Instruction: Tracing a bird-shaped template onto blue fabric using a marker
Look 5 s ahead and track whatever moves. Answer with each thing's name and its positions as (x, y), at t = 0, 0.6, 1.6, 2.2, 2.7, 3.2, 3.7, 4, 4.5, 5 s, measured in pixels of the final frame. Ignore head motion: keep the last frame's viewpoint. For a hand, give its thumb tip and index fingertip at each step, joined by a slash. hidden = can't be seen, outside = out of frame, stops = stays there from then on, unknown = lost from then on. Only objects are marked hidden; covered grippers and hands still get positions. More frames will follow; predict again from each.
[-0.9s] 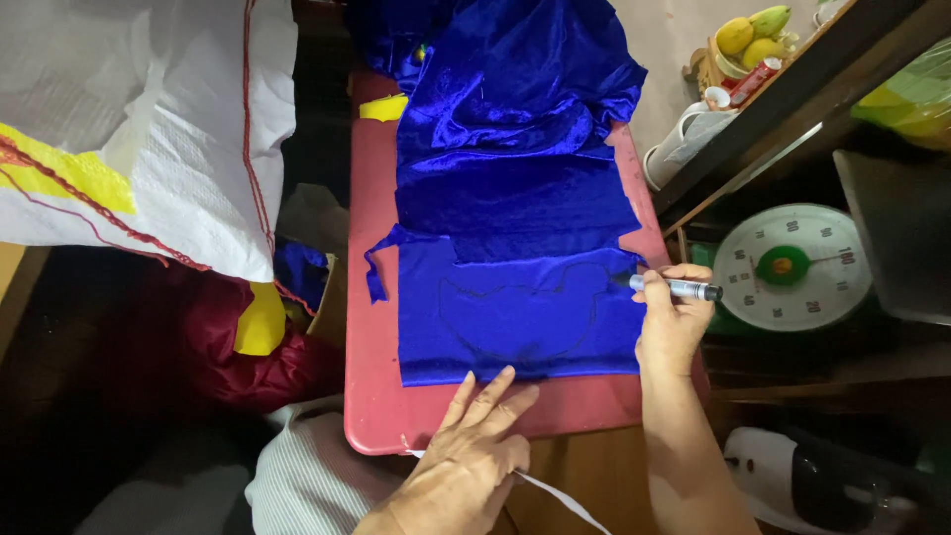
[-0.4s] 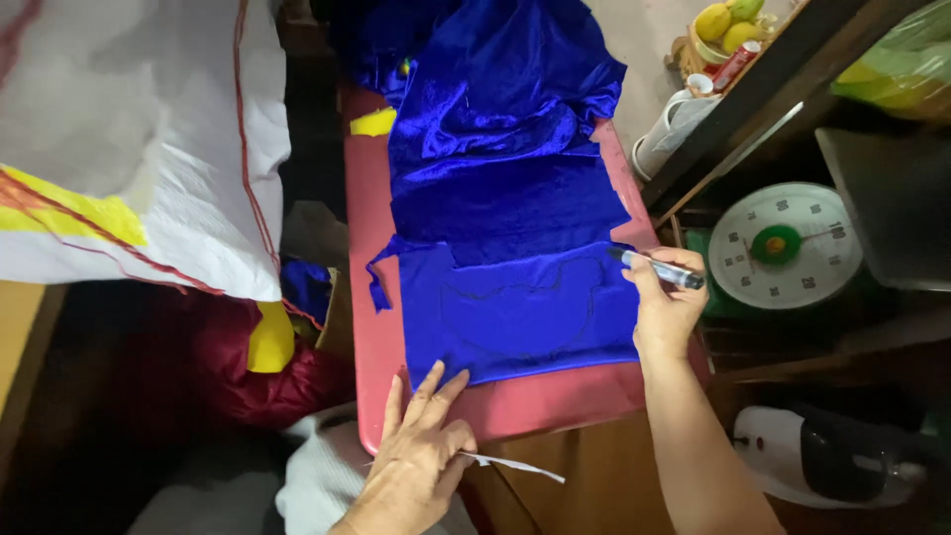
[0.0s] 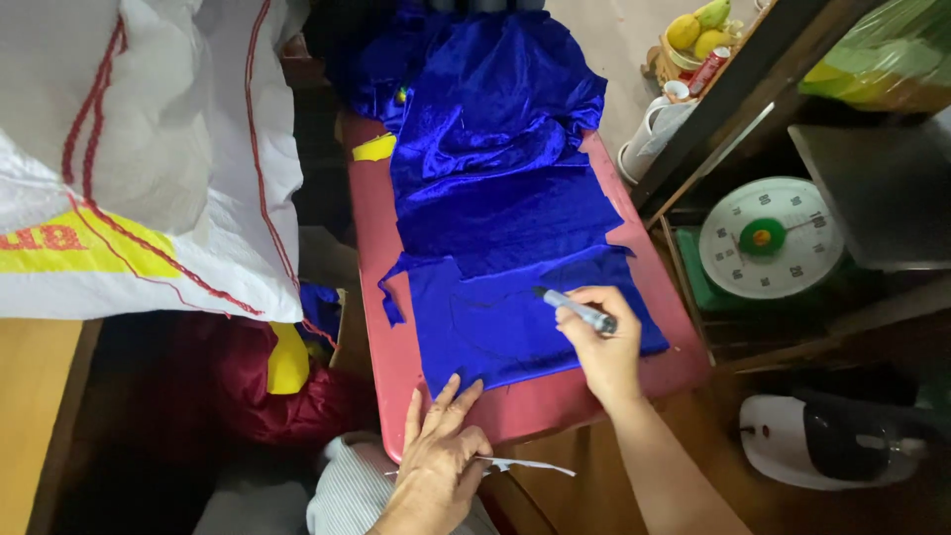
black and silver marker: (575, 309) (558, 316) (583, 318) (670, 316) (665, 337) stops
white paper bird template: (498, 464) (493, 464) (496, 461) (485, 463) (516, 475) (518, 459) (521, 455) (537, 451) (539, 465) (538, 473)
left hand: (478, 462)/(484, 467) (473, 473)/(479, 463) (479, 466)/(478, 464) (466, 465)/(469, 466) (481, 465)/(485, 466) (484, 455)/(488, 455) (490, 457)/(489, 460) (518, 443)/(510, 451) (526, 454)/(519, 456) (522, 463)/(514, 464)
right hand: (562, 314)/(573, 305) (550, 319)/(557, 314) (573, 317)/(581, 316) (659, 314)/(676, 308) (648, 344)/(656, 319) (605, 355)/(644, 329) (598, 361)/(640, 327) stops

